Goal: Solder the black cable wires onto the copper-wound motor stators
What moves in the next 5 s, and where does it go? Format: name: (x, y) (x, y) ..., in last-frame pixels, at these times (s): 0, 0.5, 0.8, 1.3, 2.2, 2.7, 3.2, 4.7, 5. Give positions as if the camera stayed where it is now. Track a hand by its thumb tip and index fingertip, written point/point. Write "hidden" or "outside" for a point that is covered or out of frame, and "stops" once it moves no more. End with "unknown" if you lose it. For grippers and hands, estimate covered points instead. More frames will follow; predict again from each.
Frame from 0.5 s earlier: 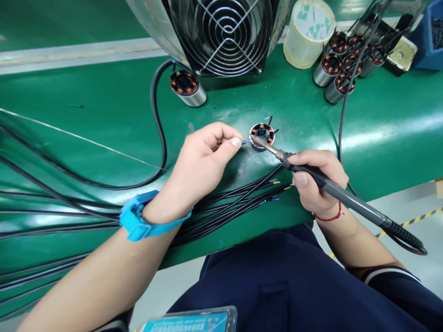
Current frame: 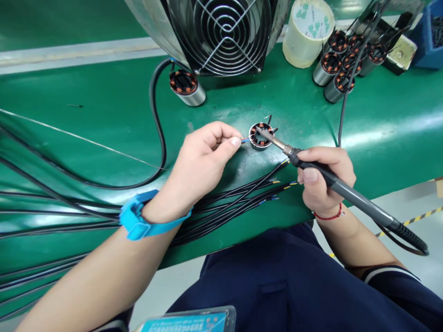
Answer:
soldering iron: (336, 184) (333, 189) (323, 184) (339, 165) (268, 142) (281, 143) (283, 143) (281, 152) (296, 133)
black cable with control box: (224, 142) (224, 142) (224, 142) (224, 143) (225, 146) (232, 142) (236, 138) (236, 136) (241, 129)
left hand: (239, 141)/(241, 145) (239, 139)/(240, 144) (238, 139)/(240, 144) (241, 139)/(241, 144) (237, 143)/(235, 146) (241, 140)/(236, 144) (249, 135)/(247, 142) (255, 137)/(242, 141) (258, 128)/(249, 132)
right hand: (301, 172)/(294, 158) (282, 169)/(277, 172) (274, 167)/(270, 167) (310, 157)/(312, 123) (253, 142)/(236, 114) (262, 142)/(257, 106) (258, 137)/(254, 104) (271, 140)/(255, 116) (279, 130)/(273, 90)

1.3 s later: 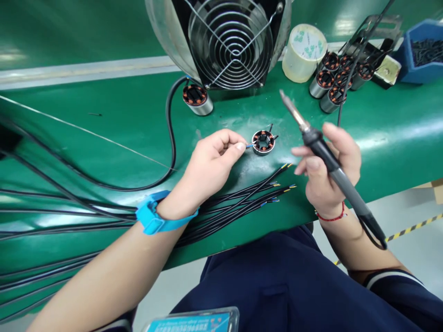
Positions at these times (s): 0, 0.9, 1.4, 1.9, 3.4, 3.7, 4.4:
soldering iron: (332, 168) (269, 148) (281, 148) (283, 149) (281, 157) (295, 139) (329, 159)
black cable with control box: (229, 148) (230, 151) (236, 148) (241, 144) (241, 142) (244, 136) (247, 137)
left hand: (244, 145)/(245, 149) (241, 148)/(239, 151) (245, 145)/(240, 149) (252, 141)/(250, 147) (257, 143)/(246, 146) (260, 135)/(252, 138) (261, 136)/(258, 142)
right hand: (307, 161)/(308, 131) (256, 147)/(242, 123) (263, 148)/(260, 116) (260, 143)/(257, 115) (272, 146)/(258, 125) (279, 137)/(274, 103) (295, 144)/(298, 113)

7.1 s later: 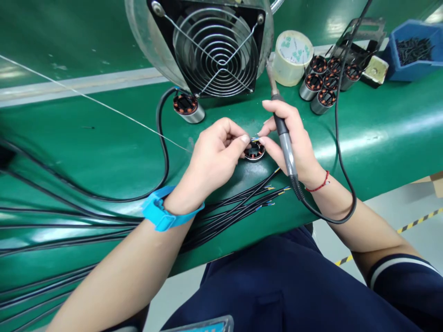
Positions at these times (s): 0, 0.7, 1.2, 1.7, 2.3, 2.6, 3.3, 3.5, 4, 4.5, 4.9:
soldering iron: (285, 141) (289, 137) (285, 139) (332, 164) (331, 167) (329, 165) (285, 139) (285, 138) (286, 139) (284, 146) (281, 143)
copper-wound motor stator: (254, 150) (254, 150) (254, 150) (254, 150) (254, 150) (254, 150) (254, 150) (254, 150) (256, 157) (261, 161) (258, 155)
black cable with control box: (234, 141) (236, 138) (237, 141) (236, 141) (236, 140) (236, 140) (236, 141) (236, 141) (235, 146) (240, 151) (234, 146)
left hand: (248, 140)/(244, 142) (247, 138)/(248, 141) (249, 142)/(248, 145) (246, 142)/(246, 144) (246, 141)/(246, 142) (246, 141)/(246, 142) (247, 141)/(246, 143) (248, 140)/(246, 144) (250, 147)/(245, 150) (256, 153)/(251, 156) (251, 148)/(245, 150)
right hand: (260, 139)/(256, 107) (264, 134)/(267, 104) (265, 137)/(263, 108) (296, 153)/(285, 144) (293, 156)/(280, 150) (296, 154)/(286, 147) (261, 140)/(259, 111) (259, 142)/(259, 115) (261, 151)/(259, 126) (258, 157)/(257, 131) (262, 152)/(256, 121)

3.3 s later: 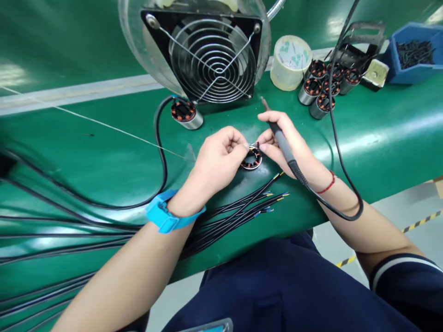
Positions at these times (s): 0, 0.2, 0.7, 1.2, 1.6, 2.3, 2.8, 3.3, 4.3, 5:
soldering iron: (283, 145) (283, 144) (284, 146) (282, 153) (278, 150) (276, 164) (275, 159) (269, 163) (269, 158) (271, 158)
copper-wound motor stator: (251, 159) (251, 159) (253, 164) (257, 168) (255, 161) (256, 189) (252, 174) (252, 171) (251, 167) (254, 165)
black cable with control box: (234, 148) (234, 148) (232, 153) (237, 159) (231, 154) (231, 165) (230, 158) (229, 158) (228, 155) (227, 154)
left hand: (245, 147)/(244, 149) (246, 147)/(244, 150) (247, 154)/(243, 156) (254, 161)/(248, 163) (248, 155)/(243, 157) (246, 167)/(246, 173) (244, 161)/(244, 165) (245, 161)/(244, 165) (239, 157)/(237, 161) (240, 154)/(235, 160)
right hand: (259, 146)/(257, 117) (257, 148)/(257, 120) (258, 159)/(257, 132) (255, 164)/(254, 139) (260, 158)/(254, 129) (250, 176)/(239, 150) (251, 166)/(246, 140) (249, 164)/(241, 142) (252, 164)/(243, 134) (251, 156)/(246, 129)

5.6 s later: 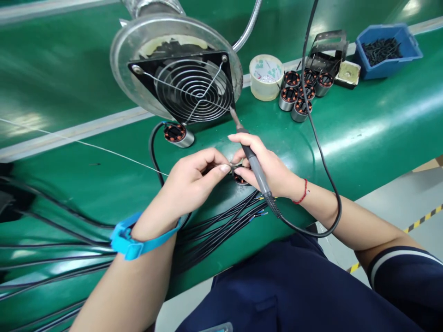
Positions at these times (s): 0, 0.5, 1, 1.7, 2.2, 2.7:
soldering iron: (253, 161) (257, 161) (248, 171) (253, 167) (251, 166) (255, 168)
left hand: (229, 165)/(225, 173) (230, 165)/(228, 170) (218, 160)/(221, 167) (228, 166)/(226, 177) stops
right hand: (238, 168)/(227, 141) (236, 162)/(230, 136) (236, 170)/(222, 153) (239, 173)/(227, 157) (239, 169)/(226, 146) (239, 165)/(228, 143)

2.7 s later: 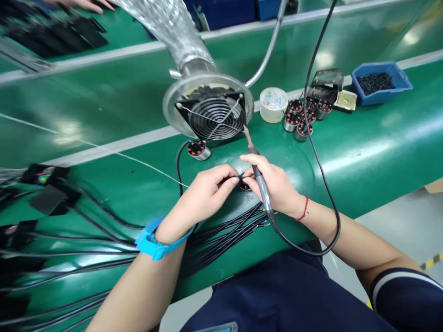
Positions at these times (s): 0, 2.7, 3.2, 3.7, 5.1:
soldering iron: (260, 181) hidden hidden (286, 166) (267, 199)
black cable with control box: (226, 179) (178, 189) (123, 133) (105, 119) outside
black cable with control box: (135, 227) (187, 159) (150, 138) (108, 108) outside
left hand: (237, 177)/(234, 186) (61, 149)/(52, 148) outside (133, 138)/(125, 135) (246, 194)/(235, 196)

